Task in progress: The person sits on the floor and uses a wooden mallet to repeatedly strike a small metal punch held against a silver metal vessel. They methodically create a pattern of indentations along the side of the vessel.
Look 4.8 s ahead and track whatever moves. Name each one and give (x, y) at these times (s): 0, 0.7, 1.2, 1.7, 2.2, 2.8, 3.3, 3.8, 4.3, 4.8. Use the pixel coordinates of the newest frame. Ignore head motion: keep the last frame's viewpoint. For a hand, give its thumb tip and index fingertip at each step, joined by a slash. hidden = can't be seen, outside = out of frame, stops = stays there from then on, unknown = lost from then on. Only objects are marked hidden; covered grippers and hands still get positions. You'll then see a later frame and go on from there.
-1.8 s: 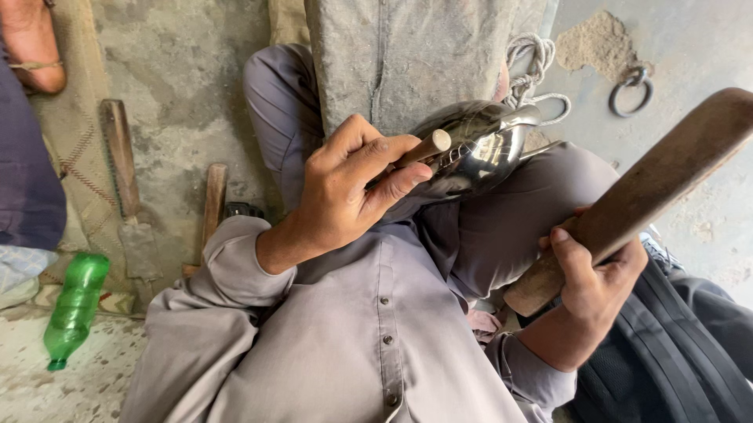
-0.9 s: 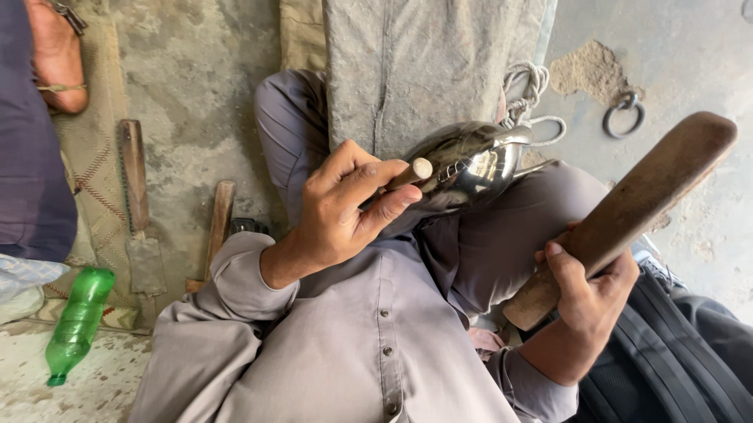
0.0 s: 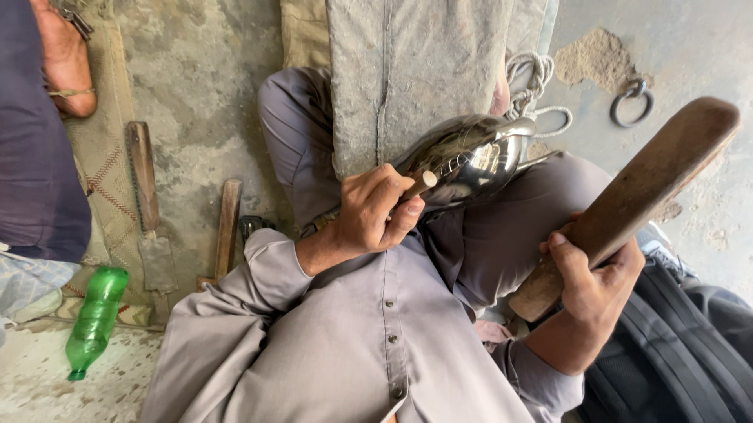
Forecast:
flat wooden mallet: (626, 206) (626, 147) (611, 128) (664, 130) (661, 192) (653, 151) (651, 97) (587, 61) (674, 68) hidden
small metal punch: (415, 189) (404, 114) (424, 117) (492, 143) (500, 170) (490, 116) (477, 113) (427, 119) (422, 126) (443, 143)
left hand: (420, 203)/(410, 192) (434, 151)/(422, 119) (450, 150)/(433, 134) (484, 177)/(495, 132) (478, 188)/(501, 150) (480, 166)/(491, 112) (473, 164)/(467, 120) (450, 156)/(428, 133) (449, 161)/(422, 144) (461, 174)/(443, 140)
right hand: (566, 239)/(575, 224) (609, 209)/(649, 166) (663, 150)/(655, 111) (682, 192)/(702, 160) (679, 224)/(696, 200) (667, 189)/(684, 156) (668, 150)/(675, 127) (656, 115)/(661, 95) (673, 123)/(676, 107) unknown

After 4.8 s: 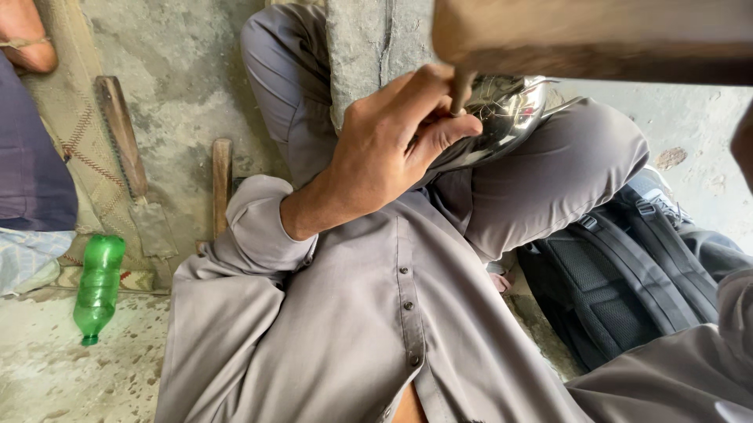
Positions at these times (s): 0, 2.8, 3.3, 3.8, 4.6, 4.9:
flat wooden mallet: hidden (510, 203) (510, 203) (510, 203) (591, 215) (639, 137)
small metal punch: (460, 94) hidden hidden hidden (409, 66) (463, 61)

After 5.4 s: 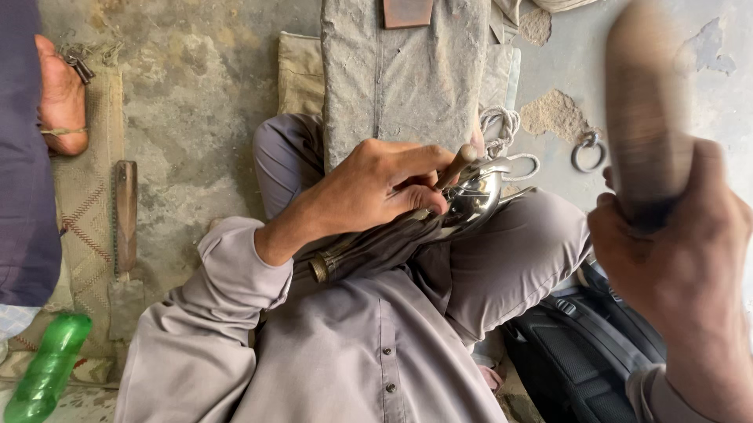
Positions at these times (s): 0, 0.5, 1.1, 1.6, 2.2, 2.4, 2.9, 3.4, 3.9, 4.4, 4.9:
flat wooden mallet: (649, 159) (527, 109) (518, 88) (670, 185) (634, 211) (598, 198) (567, 135) (492, 63) (626, 149) (606, 227) (601, 198)
small metal punch: (452, 173) (396, 164) (397, 182) (465, 196) (422, 186) (429, 163) (435, 174) (392, 176) (437, 201) (442, 217) (412, 171)
left hand: (448, 210)/(450, 171) (421, 189)/(403, 171) (425, 199)/(402, 189) (452, 224)/(470, 187) (436, 214)/(435, 188) (436, 204)/(431, 173) (442, 207)/(441, 181) (418, 201)/(402, 190) (441, 224)/(444, 194) (432, 233)/(448, 202) (424, 208)/(418, 179)
right hand: (608, 194)/(653, 152) (570, 106)/(550, 77) (569, 116)/(552, 38) (627, 193)/(665, 150) (620, 218)/(652, 185) (625, 211)/(629, 178) (605, 156)/(595, 116) (542, 63)/(520, 45) (611, 166)/(633, 120) (611, 208)/(629, 197) (618, 202)/(615, 176)

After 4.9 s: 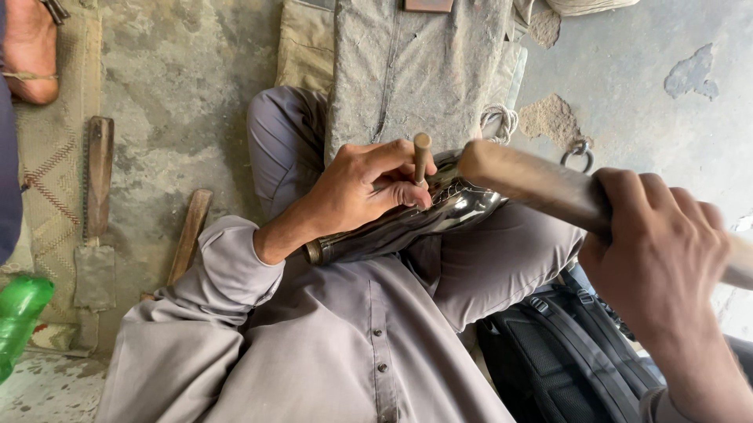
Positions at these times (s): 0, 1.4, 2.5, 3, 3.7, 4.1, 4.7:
flat wooden mallet: (594, 208) (530, 89) (521, 239) (502, 298) (557, 271) (597, 251) (632, 233)
small metal punch: (420, 163) (403, 165) (355, 149) (419, 215) (423, 194) (475, 179) (483, 201)
shiny silver metal vessel: (419, 214) (419, 214) (421, 207) (473, 243) (471, 213) stops
left hand: (428, 202)/(426, 173) (424, 194)/(410, 176) (367, 163)/(369, 159) (409, 229)/(424, 217) (419, 204)/(418, 179) (486, 207)/(482, 182) (499, 226)/(487, 205)
right hand: (611, 213)/(613, 189) (580, 123)/(574, 84) (487, 284)/(479, 237) (460, 333)/(459, 300) (516, 286)/(518, 276) (560, 257)/(583, 249) (655, 249)/(658, 204)

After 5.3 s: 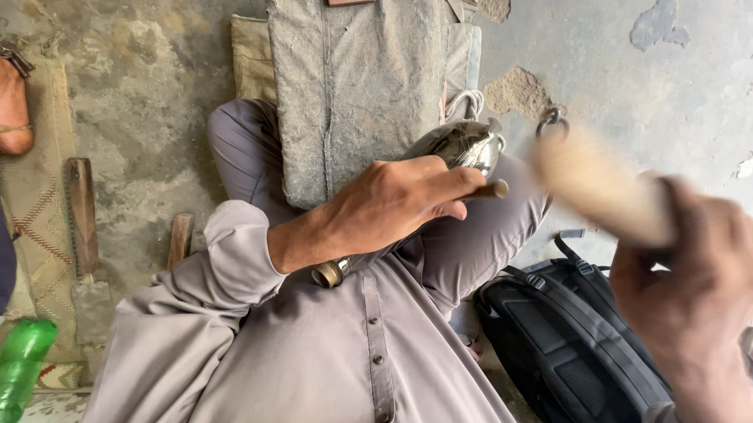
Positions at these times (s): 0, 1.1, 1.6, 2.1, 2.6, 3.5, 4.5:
flat wooden mallet: (641, 214) (617, 215) (702, 172) (658, 128) (565, 188) (725, 245) (634, 204)
small metal punch: (478, 192) (466, 176) (474, 179) (433, 179) (450, 191) (481, 212) (477, 198)
left hand: (464, 219)/(486, 178) (463, 207)/(481, 162) (467, 209)/(489, 163) (446, 204)/(440, 164) (433, 217)/(424, 191) (455, 220)/(475, 199) (461, 214)/(485, 181)
right hand: (649, 232)/(675, 181) (635, 217)/(634, 189) (638, 195)/(678, 155) (645, 167)/(654, 105) (619, 199)/(604, 126) (634, 231)/(653, 210) (643, 203)/(676, 175)

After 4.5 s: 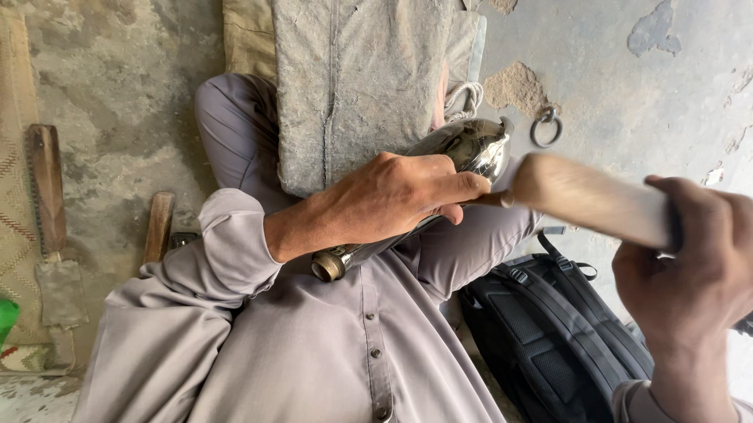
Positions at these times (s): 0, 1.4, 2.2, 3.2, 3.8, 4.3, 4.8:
flat wooden mallet: (635, 214) (579, 222) (648, 254) (594, 217) (619, 202) (603, 183) (556, 240)
small metal punch: (485, 199) hidden (479, 223) (464, 187) (471, 193) (428, 181) (441, 200)
left hand: (467, 214)/(496, 183) (430, 218)/(416, 192) (456, 220)/(469, 206) (456, 218)/(473, 177) (460, 218)/(486, 181) (441, 206)/(432, 173) (429, 230)/(415, 206)
right hand: (643, 213)/(679, 189) (625, 226)/(615, 171) (634, 224)/(657, 213) (619, 232)/(617, 206) (629, 203)/(652, 179) (617, 191)/(639, 149) (578, 226)/(592, 195)

